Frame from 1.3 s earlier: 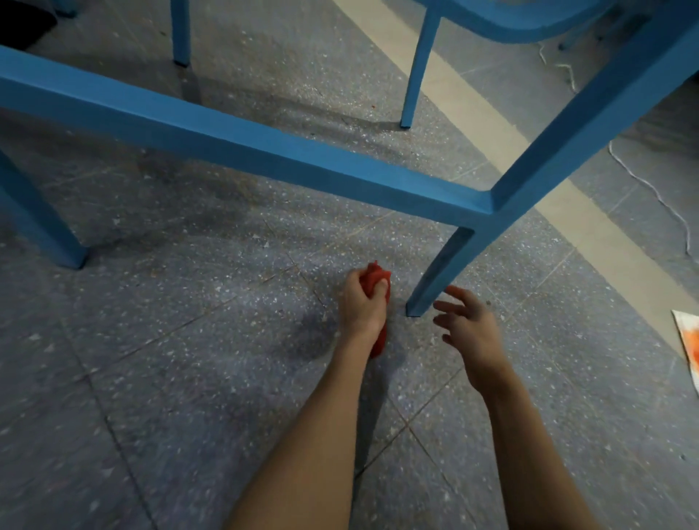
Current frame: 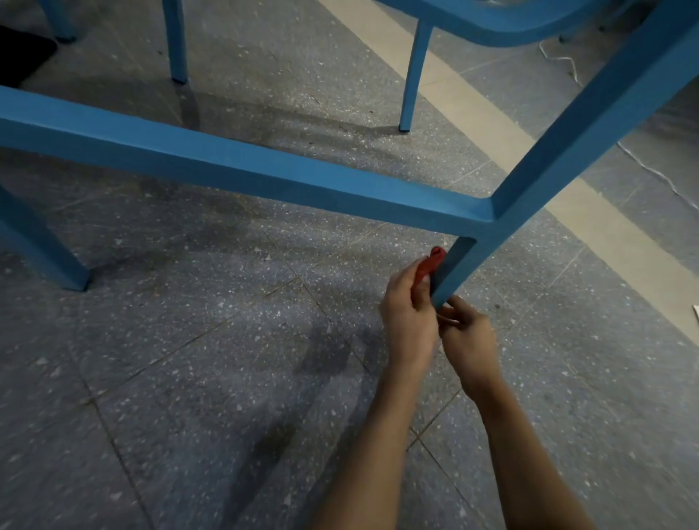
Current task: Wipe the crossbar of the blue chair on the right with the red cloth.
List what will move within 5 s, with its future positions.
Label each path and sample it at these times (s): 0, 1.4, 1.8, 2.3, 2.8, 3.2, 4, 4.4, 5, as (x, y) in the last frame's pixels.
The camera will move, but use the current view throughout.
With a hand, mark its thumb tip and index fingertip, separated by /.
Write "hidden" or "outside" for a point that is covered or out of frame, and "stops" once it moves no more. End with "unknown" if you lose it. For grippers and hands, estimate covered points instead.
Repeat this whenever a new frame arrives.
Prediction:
red cloth: (427, 268) (428, 314) (452, 255) (456, 257) (445, 304) (447, 318) (490, 318) (512, 132) (370, 220)
left hand: (421, 277)/(432, 255) (420, 292)/(422, 269) (454, 273)/(445, 235) (455, 261)/(452, 229) (438, 271)/(437, 246) (438, 297)/(432, 264) (467, 273)/(460, 242) (511, 148)/(506, 108) (474, 203)/(492, 175)
right hand: (443, 330)/(431, 291) (444, 331)/(432, 292) (440, 313)/(430, 295) (444, 317)/(429, 301) (449, 329)/(436, 295) (463, 333)/(446, 294) (442, 328)/(439, 315) (489, 309)/(476, 259) (528, 251)/(517, 184)

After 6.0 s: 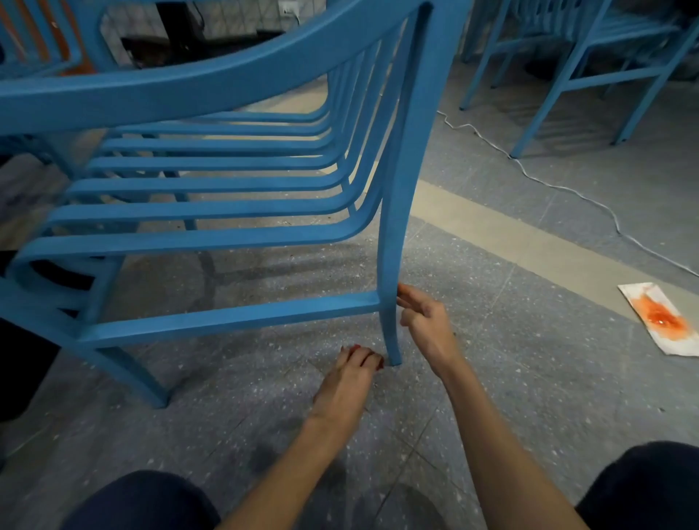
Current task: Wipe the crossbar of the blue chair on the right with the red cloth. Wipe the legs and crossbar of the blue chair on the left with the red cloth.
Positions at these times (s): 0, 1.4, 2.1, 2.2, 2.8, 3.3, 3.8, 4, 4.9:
red cloth: (379, 363) hidden outside outside outside outside outside outside (184, 139)

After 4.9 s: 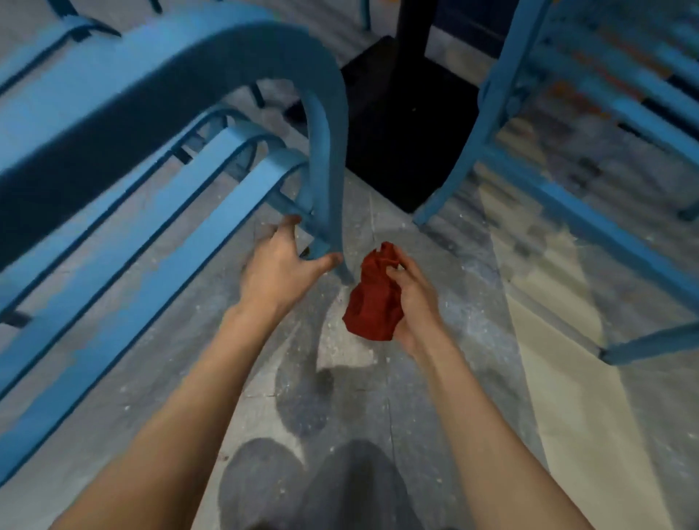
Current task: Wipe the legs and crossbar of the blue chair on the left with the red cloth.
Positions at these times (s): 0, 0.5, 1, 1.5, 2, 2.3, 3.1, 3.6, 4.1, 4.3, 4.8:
red cloth: (375, 297) (360, 302) (338, 301) (337, 297) (338, 299) (336, 298) (333, 296) (325, 303) (321, 301) stops
left hand: (342, 253)/(304, 220) (326, 260)/(313, 244) (327, 260)/(311, 241) stops
right hand: (385, 272)/(387, 246) (367, 282)/(367, 269) (355, 276)/(346, 280) (354, 279)/(348, 273) (353, 281)/(348, 272) (349, 280)/(350, 266) (347, 282)/(346, 275) (339, 287)/(337, 283) (339, 282)/(337, 276) (340, 276)/(336, 269) (340, 275)/(337, 269)

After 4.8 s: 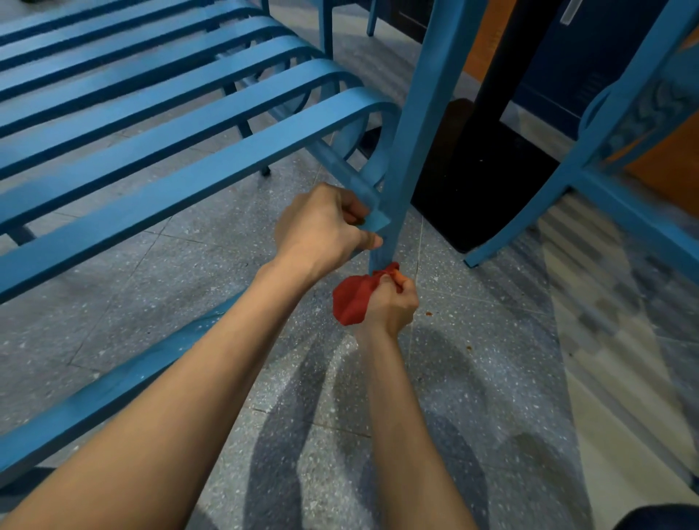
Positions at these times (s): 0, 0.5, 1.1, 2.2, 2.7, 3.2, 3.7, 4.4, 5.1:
red cloth: (356, 296) (356, 295) (365, 289) (368, 323) (412, 343) (364, 328) (375, 298) (381, 283) (381, 272)
left hand: (387, 235)/(367, 211) (387, 237)/(367, 211) (388, 237)/(367, 211) (382, 235)/(367, 206) (390, 296)/(405, 282) (361, 314)/(363, 309) (388, 306)/(377, 278) (400, 303)/(360, 266) (403, 295)/(357, 252)
right hand: (384, 277)/(382, 268) (382, 276)/(383, 264) (391, 267)/(388, 254) (385, 301)/(383, 297) (391, 314)/(383, 311) (399, 293)/(392, 284) (391, 276)/(376, 254) (404, 282)/(376, 256) (410, 277)/(374, 255)

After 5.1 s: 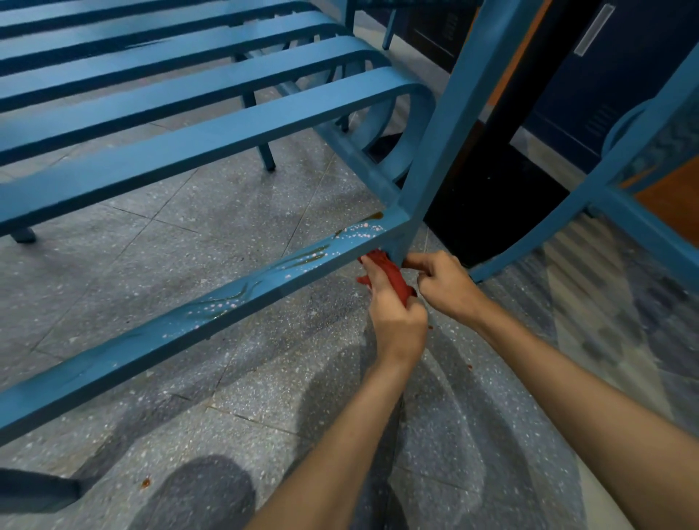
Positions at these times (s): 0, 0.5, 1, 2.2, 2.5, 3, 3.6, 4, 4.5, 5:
red cloth: (390, 275) (391, 269) (388, 274) (386, 303) (395, 289) (386, 334) (366, 352) (423, 309) (385, 219) (381, 241)
left hand: (413, 301)/(365, 253) (410, 298)/(380, 235) (403, 303)/(384, 231) (409, 333)/(375, 262) (412, 312)/(372, 253) (389, 353)/(382, 291) (358, 392)/(366, 310) (426, 334)/(380, 224) (216, 323)/(211, 249) (133, 383)/(140, 332)
right hand: (420, 283)/(383, 257) (417, 288)/(383, 261) (424, 295)/(382, 263) (427, 299)/(386, 259) (422, 301)/(385, 261) (427, 310)/(396, 266) (392, 323)/(378, 344) (397, 263)/(375, 250) (394, 221)/(371, 190) (384, 228)/(362, 207)

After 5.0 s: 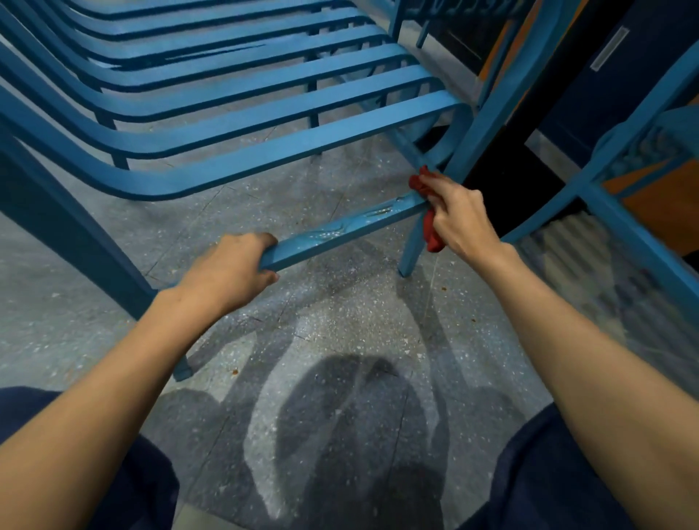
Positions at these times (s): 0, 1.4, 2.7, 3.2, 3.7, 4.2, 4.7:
red cloth: (427, 205) (405, 216) (393, 228) (413, 216) (388, 229) (368, 239) (340, 245)
left hand: (279, 274)/(277, 247) (280, 260)/(280, 240) (280, 260)/(278, 241) (272, 290)/(272, 229) (263, 278)/(264, 246) (264, 273)/(263, 246) (265, 271)/(264, 242)
right hand: (431, 197)/(416, 182) (417, 199)/(403, 190) (387, 201)/(383, 199) (421, 188)/(409, 186) (391, 206)/(381, 197) (365, 216)/(358, 211) (353, 224)/(334, 214)

